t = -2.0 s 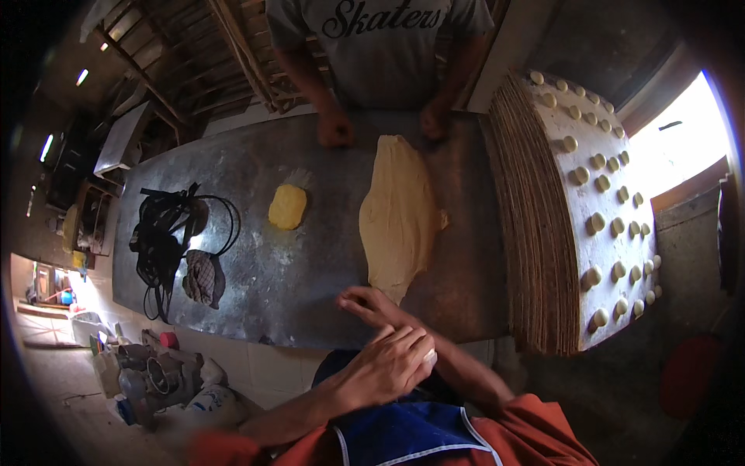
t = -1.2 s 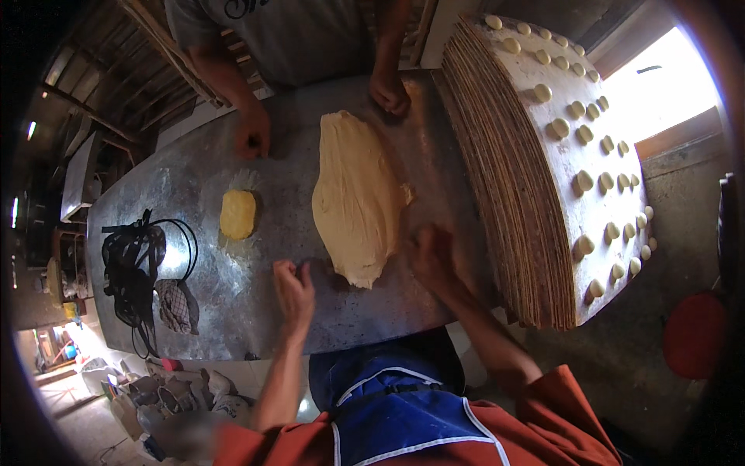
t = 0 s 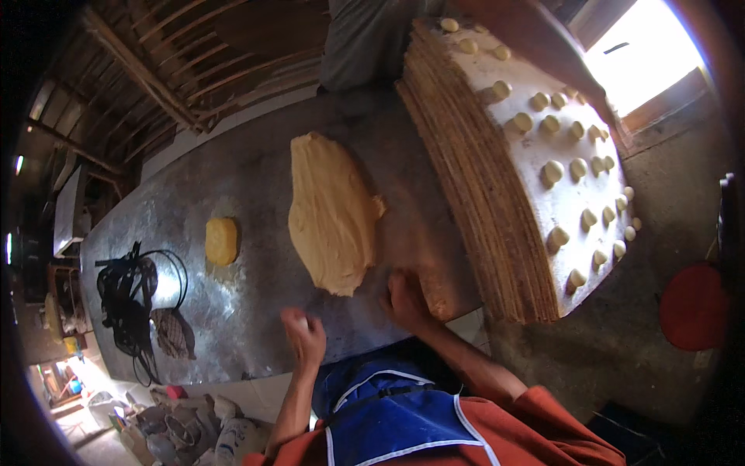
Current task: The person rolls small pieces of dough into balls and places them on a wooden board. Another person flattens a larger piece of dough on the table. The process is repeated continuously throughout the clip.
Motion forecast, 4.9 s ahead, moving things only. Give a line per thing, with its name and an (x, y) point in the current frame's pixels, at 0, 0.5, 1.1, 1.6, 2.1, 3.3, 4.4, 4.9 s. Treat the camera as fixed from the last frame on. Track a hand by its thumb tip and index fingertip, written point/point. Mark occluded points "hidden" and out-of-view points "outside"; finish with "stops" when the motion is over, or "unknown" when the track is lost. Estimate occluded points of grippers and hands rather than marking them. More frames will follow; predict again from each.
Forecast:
small dough ball: (310, 324) (262, 322) (271, 326) (278, 329) (309, 351) (299, 325) (296, 320) (291, 311)
small dough ball: hidden hidden hidden hidden hidden (363, 321) (418, 314) (424, 304)
left hand: (310, 315)/(299, 312) (280, 320)/(263, 311) (271, 302)/(258, 292) (292, 336)/(277, 315) (310, 352)/(306, 342) (351, 304)/(368, 322) (302, 308)/(290, 294) (290, 297)/(280, 295)
right hand: (385, 293)/(392, 288) (408, 287)/(412, 278) (676, 140)/(704, 147) (573, 298)/(598, 274) (318, 356)/(304, 337) (369, 293)/(354, 311) (415, 316)/(420, 305) (402, 271)/(410, 263)

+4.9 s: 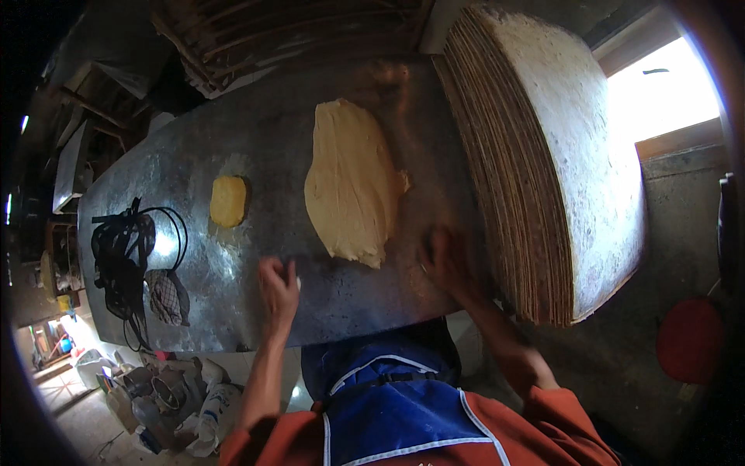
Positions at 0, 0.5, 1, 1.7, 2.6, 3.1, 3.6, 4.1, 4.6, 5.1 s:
small dough ball: (296, 283) (320, 301) (295, 304) (385, 344) (321, 292) (285, 289) (299, 293) (465, 245) (590, 237) (590, 237)
small dough ball: (435, 289) (441, 280) (448, 270) (417, 296) hidden hidden hidden hidden (597, 278) (597, 278)
left hand: (296, 267)/(285, 265) (317, 289)/(311, 291) (304, 304)/(301, 295) (404, 350)/(406, 342) (331, 281)/(314, 281) (294, 275)/(283, 273) (304, 292)/(296, 285) (449, 270)/(493, 249) (567, 279)/(598, 218) (328, 274)/(306, 250)
right hand: (415, 252)/(425, 246) (403, 278)/(413, 269) (439, 271)/(456, 255) (420, 284)/(424, 278) (393, 278)/(400, 266) (420, 257)/(427, 245) (409, 273)/(418, 271) (445, 328)/(445, 300) (580, 314)/(631, 292) (429, 316)/(423, 324)

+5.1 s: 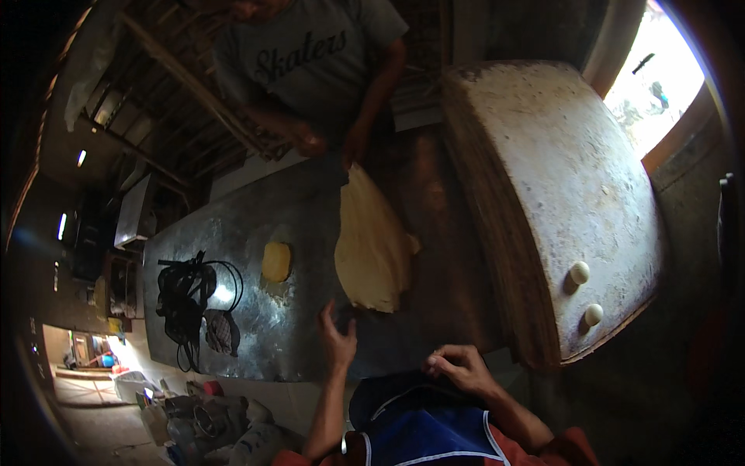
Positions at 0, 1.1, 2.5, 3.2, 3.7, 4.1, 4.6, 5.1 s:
small dough ball: hidden (362, 384) (349, 352) (334, 352) (322, 330) (353, 318) (617, 258) (614, 258)
small dough ball: hidden hidden (443, 338) (449, 327) (508, 326) (570, 320) (659, 300) (626, 297)
left hand: (356, 322)/(338, 301) (386, 315)/(393, 319) (349, 343)/(340, 339) (338, 340)/(330, 339) (323, 332)/(314, 327) (350, 332)/(360, 325) (606, 265)/(644, 230) (333, 308)/(330, 296)
right hand: (429, 357)/(426, 365) (345, 395)/(334, 372) (430, 338)/(436, 325) (432, 327)/(439, 318) (428, 322)/(433, 314) (435, 340)/(437, 327) (647, 314)/(685, 302) (426, 350)/(426, 327)

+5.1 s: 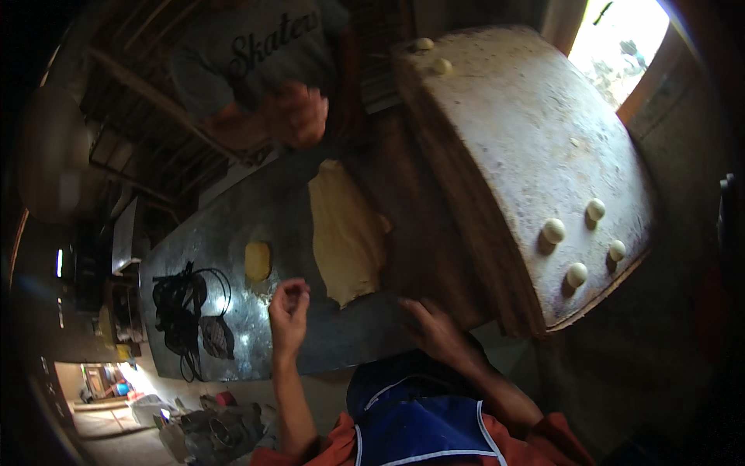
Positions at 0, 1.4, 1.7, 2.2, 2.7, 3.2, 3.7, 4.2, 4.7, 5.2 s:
small dough ball: hidden (328, 306) (320, 310) (316, 291) (344, 329) (318, 318) (339, 320) (335, 309) (329, 293) (621, 171)
small dough ball: hidden (372, 316) (388, 299) (413, 269) (429, 277) (445, 286) hidden hidden hidden (677, 207)
left hand: (312, 292)/(307, 281) (365, 308)/(370, 304) (369, 352)/(367, 356) (324, 295)/(310, 292) (340, 313)/(331, 314) (323, 312)/(314, 312) (333, 309)/(323, 311) (318, 326)/(313, 324) (332, 312)/(339, 303) (612, 189)/(633, 164)
right hand: (410, 324)/(405, 300) (319, 308)/(319, 311) (318, 309)/(328, 314) (411, 276)/(415, 263) (404, 303)/(410, 292) (424, 292)/(431, 282) (405, 291)/(412, 281) (423, 304)/(429, 291) (420, 302)/(422, 296) (666, 213)/(685, 202)

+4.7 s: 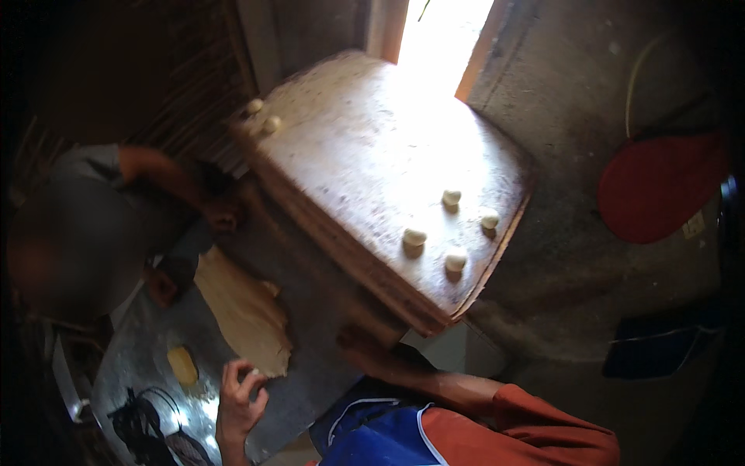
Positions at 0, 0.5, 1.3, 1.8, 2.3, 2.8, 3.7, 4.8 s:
small dough ball: (250, 380) (474, 151) (463, 172) stops
small dough ball: hidden (534, 158) (495, 191) stops
left hand: (261, 396)/(261, 385) (462, 174)/(477, 142) (302, 407)/(292, 403) (273, 362)/(264, 353) (276, 360)/(272, 350) (267, 375)/(279, 373) (268, 374)/(295, 375) (281, 426)/(278, 422)
right hand: (335, 352)/(334, 345) (523, 171)/(542, 150) (306, 370)/(293, 353) (270, 349)/(263, 335) (282, 370)/(280, 372) (275, 358)/(280, 367) (290, 381)/(295, 381) (339, 380)/(324, 366)

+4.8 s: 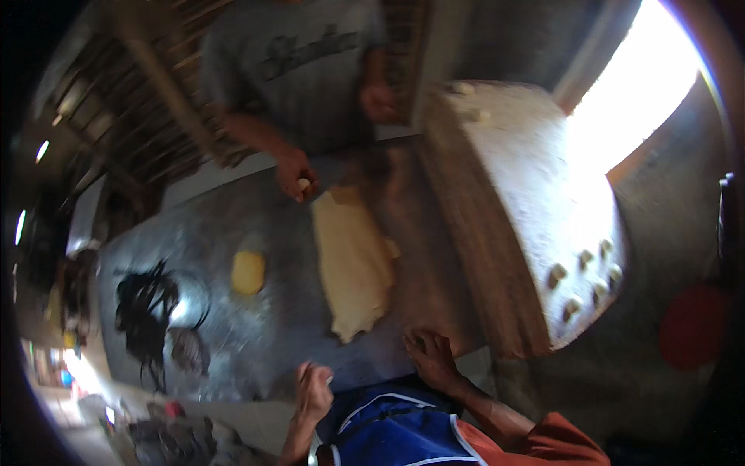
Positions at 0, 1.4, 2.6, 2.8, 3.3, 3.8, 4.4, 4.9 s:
small dough ball: (327, 379) (315, 356) (309, 360) (308, 353) (299, 330) (320, 360) (305, 351) (517, 262)
small dough ball: (419, 343) hidden (428, 339) (433, 342) (416, 304) (426, 342) hidden hidden
left hand: (324, 375)/(323, 370) (315, 344)/(305, 337) (318, 355)/(308, 354) (313, 343)/(302, 340) (313, 335)/(302, 332) (321, 345)/(311, 341) (308, 350)/(302, 343) (503, 285)/(526, 276)
right hand: (402, 360)/(397, 341) (398, 326)/(401, 321) (422, 350)/(426, 340) (425, 349)/(431, 340) (409, 318)/(418, 308) (413, 336)/(420, 326) (410, 333)/(415, 331) (461, 367)/(455, 354)

